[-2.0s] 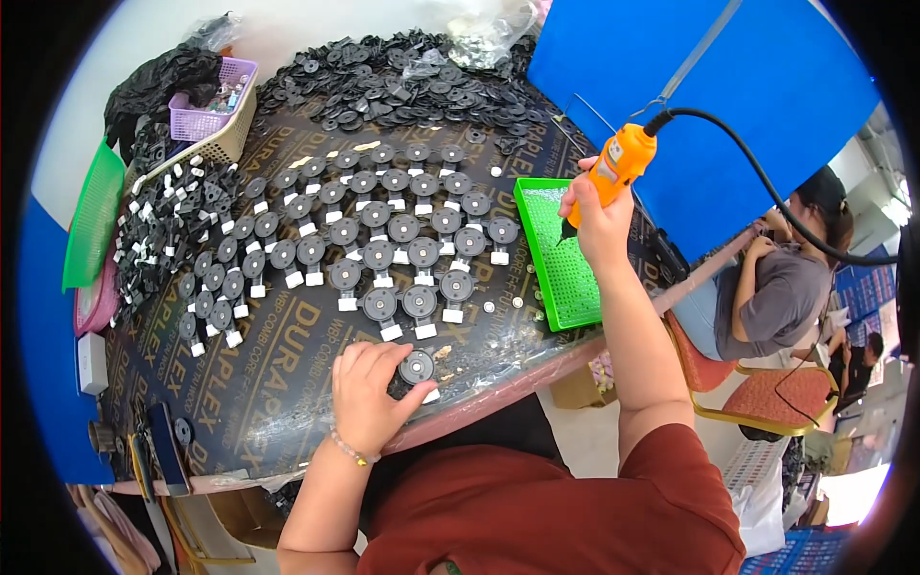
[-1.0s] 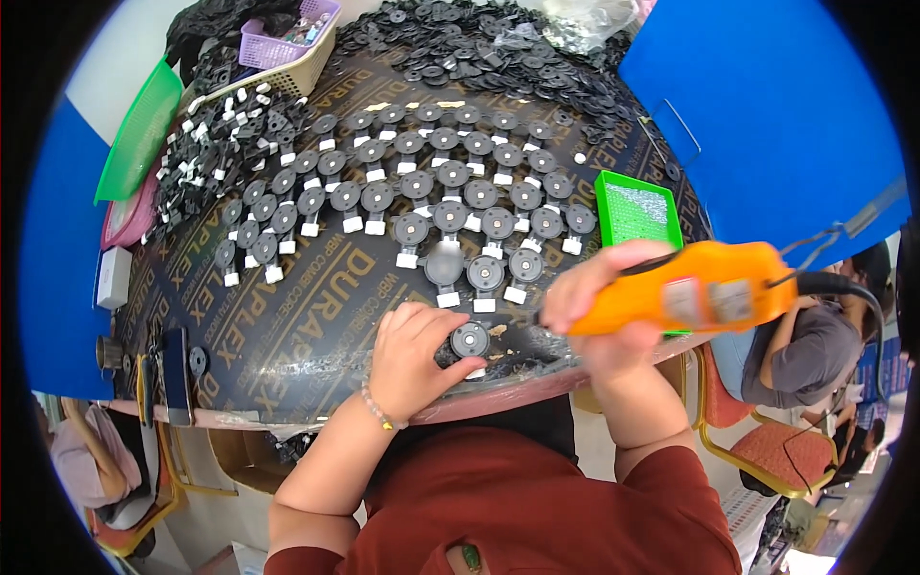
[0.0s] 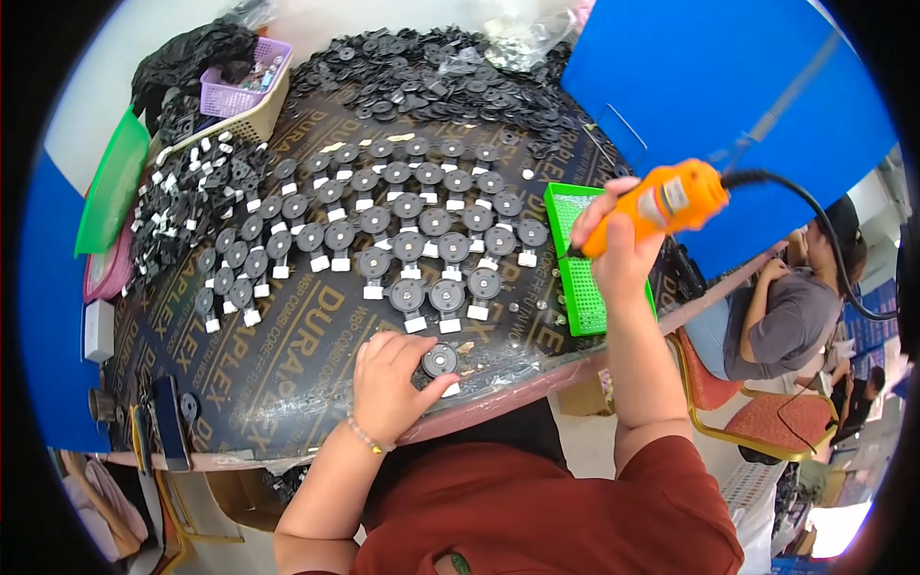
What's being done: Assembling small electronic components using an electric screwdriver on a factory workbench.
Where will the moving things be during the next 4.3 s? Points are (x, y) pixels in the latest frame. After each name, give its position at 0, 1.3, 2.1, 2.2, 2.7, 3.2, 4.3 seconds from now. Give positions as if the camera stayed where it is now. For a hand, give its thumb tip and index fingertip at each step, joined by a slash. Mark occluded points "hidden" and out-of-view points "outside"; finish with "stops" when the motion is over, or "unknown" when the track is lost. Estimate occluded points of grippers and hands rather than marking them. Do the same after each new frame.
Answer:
orange electric screwdriver: (654, 208) (545, 333) (585, 306) (652, 293) (658, 189) (638, 181) (525, 286)
round black component with white tab: (438, 361) (441, 363) (399, 404) (322, 455) hidden hidden hidden
round black component with white tab: (407, 295) (407, 295) (407, 295) (407, 295) (408, 296) (423, 364) (429, 358)
left hand: (453, 379)/(434, 346) (450, 381)/(436, 340) (411, 424)/(395, 382) (352, 469)/(331, 419) (415, 319)/(409, 301) (423, 380)/(422, 353) (435, 379)/(423, 342)
right hand: (610, 219)/(606, 188) (502, 397)/(474, 326) (569, 355)/(513, 290) (643, 336)/(596, 260) (623, 192)/(629, 175) (610, 182)/(613, 174) (478, 343)/(454, 276)

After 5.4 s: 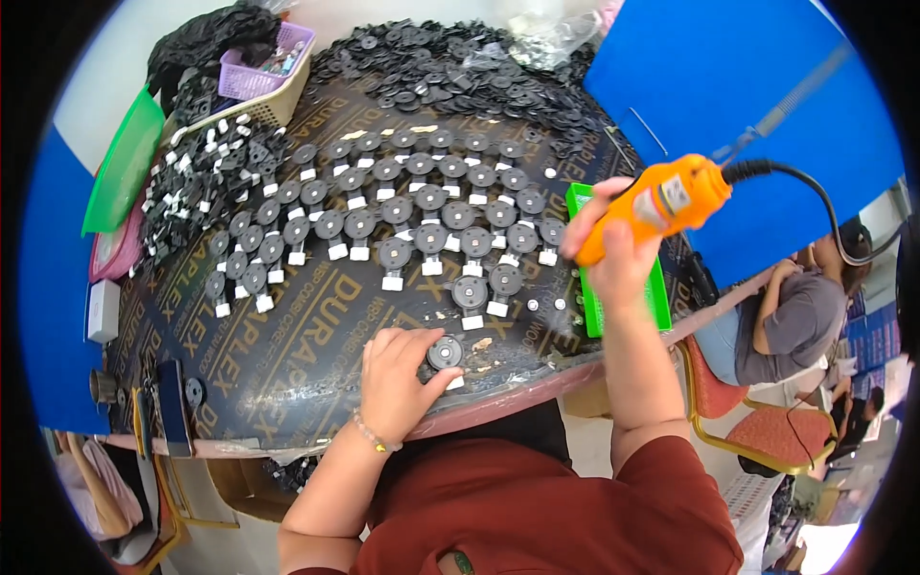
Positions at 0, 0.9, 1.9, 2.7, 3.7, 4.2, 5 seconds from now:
orange electric screwdriver: (654, 208) (603, 296) (544, 281) (554, 284) (670, 216) (605, 323) (573, 313)
left hand: (457, 373)/(439, 336) (453, 371)/(455, 344) (459, 374)/(439, 336) (461, 370)/(445, 338) (453, 376)/(438, 334) (458, 374)/(447, 334) (439, 379)/(423, 340)
right hand: (603, 225)/(598, 192) (566, 359)/(517, 283) (512, 329)/(478, 266) (507, 332)/(482, 263) (644, 216)/(643, 199) (566, 385)/(530, 301) (548, 361)/(504, 298)

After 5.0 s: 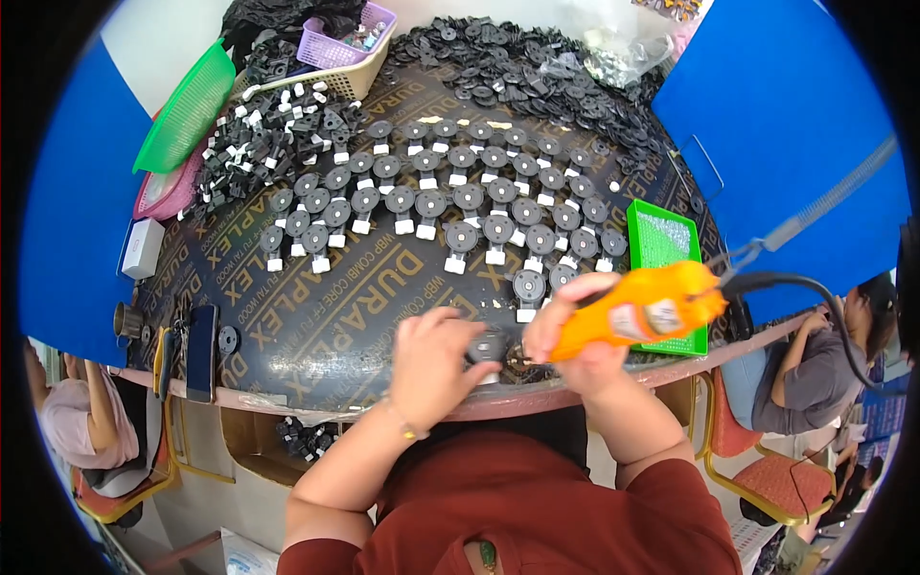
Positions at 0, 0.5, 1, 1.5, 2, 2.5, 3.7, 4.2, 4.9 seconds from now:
orange electric screwdriver: (635, 312) (755, 250) (718, 219) (744, 238) (615, 293) (595, 287) (744, 236) (628, 286) (611, 293)
round black component with white tab: (486, 348) (435, 338) (386, 327) (340, 315) stops
round black component with white tab: (461, 237) (461, 237) (457, 269) (495, 333) (497, 334) (497, 335) (502, 337) stops
left hand: (484, 364)/(476, 323) (435, 273)/(434, 245) (457, 286)/(461, 257) (498, 361)/(493, 312) (499, 356)/(494, 315) (503, 355)/(496, 316) (506, 362)/(500, 315) stops
right hand: (608, 353)/(571, 290) (737, 246)/(731, 225) (695, 219)/(691, 206) (726, 236)/(718, 212) (557, 356)/(539, 268) (527, 342)/(521, 278) (716, 229)/(714, 212) (583, 334)/(556, 266) (572, 341)/(548, 276)

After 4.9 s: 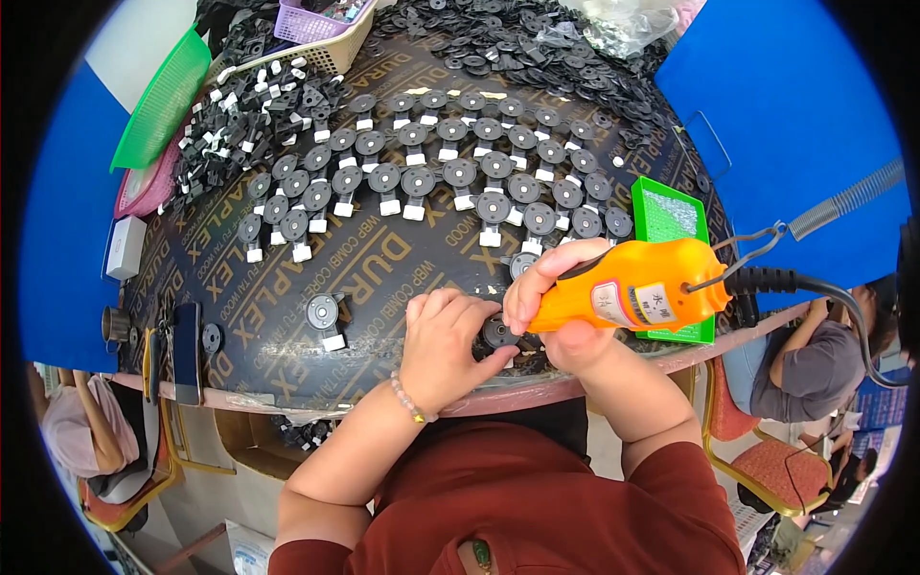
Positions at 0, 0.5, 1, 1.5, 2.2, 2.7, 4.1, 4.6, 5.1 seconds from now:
orange electric screwdriver: (624, 290) (616, 272) (734, 201) (739, 207) (644, 321) (628, 330) (653, 324) (643, 327) (641, 335)
right hand: (580, 347)/(550, 268) (559, 328)/(540, 256) (706, 193)/(712, 186) (714, 200)/(717, 189) (591, 386)/(566, 297) (556, 390)/(546, 313) (621, 383)/(584, 294) (591, 385)/(571, 299) (594, 392)/(571, 306)

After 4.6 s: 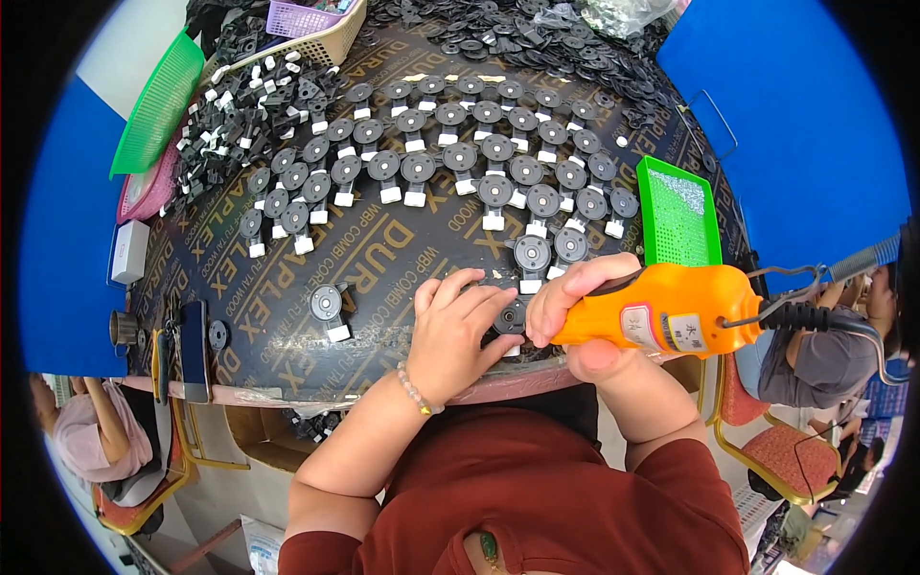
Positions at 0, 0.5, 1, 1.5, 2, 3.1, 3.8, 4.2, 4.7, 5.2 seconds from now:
orange electric screwdriver: (650, 310) (648, 319) (624, 321) (710, 313) (692, 287) (755, 210) (766, 218) (745, 286) (634, 258) (617, 262)
round black component with white tab: (510, 318) (510, 319) (507, 315) (315, 358) hidden hidden hidden hidden hidden hidden
round black component with white tab: (250, 223) (250, 223) (250, 223) (250, 223) (250, 223) (495, 316) stops
left hand: (512, 341)/(510, 295) (512, 341)/(511, 295) (508, 339)/(510, 296) (331, 376)/(306, 341) (252, 283)/(237, 261) (502, 342)/(494, 290) (497, 339)/(487, 294) (503, 343)/(492, 291) (503, 337)/(491, 299) (505, 337)/(494, 300)
right hand: (596, 371)/(575, 282) (600, 379)/(575, 290) (557, 371)/(552, 293) (709, 352)/(681, 261) (686, 322)/(658, 236) (732, 198)/(735, 190) (740, 204)/(749, 194) (722, 326)/(682, 230) (565, 307)/(552, 230) (543, 317)/(542, 236)

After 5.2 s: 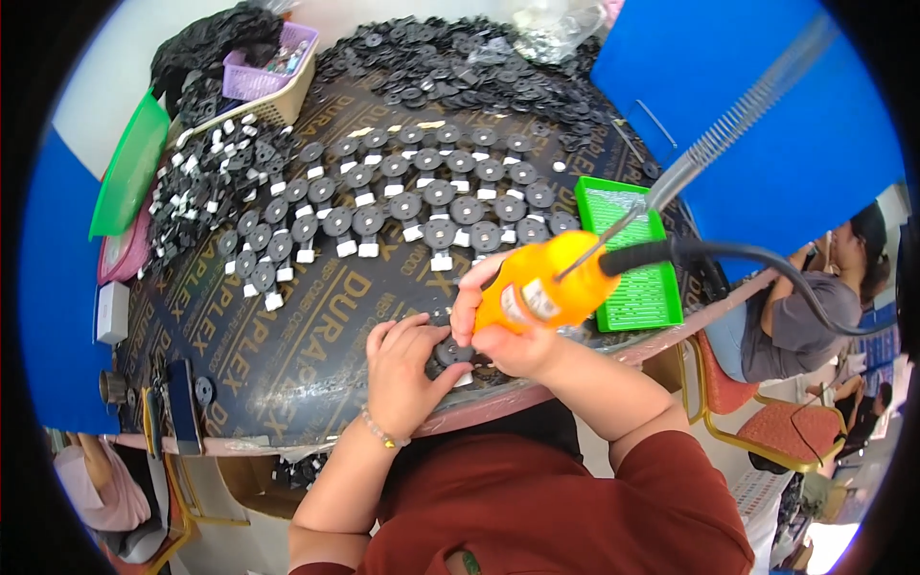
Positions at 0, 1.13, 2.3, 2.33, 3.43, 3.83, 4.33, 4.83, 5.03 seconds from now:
orange electric screwdriver: (543, 285) (639, 290) (522, 305) (518, 306) (693, 210) (722, 235) (586, 307) (562, 314) (556, 338)
left hand: (465, 368)/(449, 335) (458, 368)/(456, 341) (463, 365)/(446, 338) (463, 365)/(447, 339) (464, 371)/(443, 338) (468, 373)/(447, 333) (456, 365)/(453, 358) (466, 373)/(455, 334) (461, 372)/(456, 335)
right hand: (479, 344)/(473, 272) (616, 352)/(557, 266) (458, 368)/(450, 300) (454, 369)/(450, 301) (666, 202)/(669, 193) (706, 238)/(693, 203) (562, 380)/(507, 293) (525, 378)/(491, 305) (478, 409)/(473, 337)

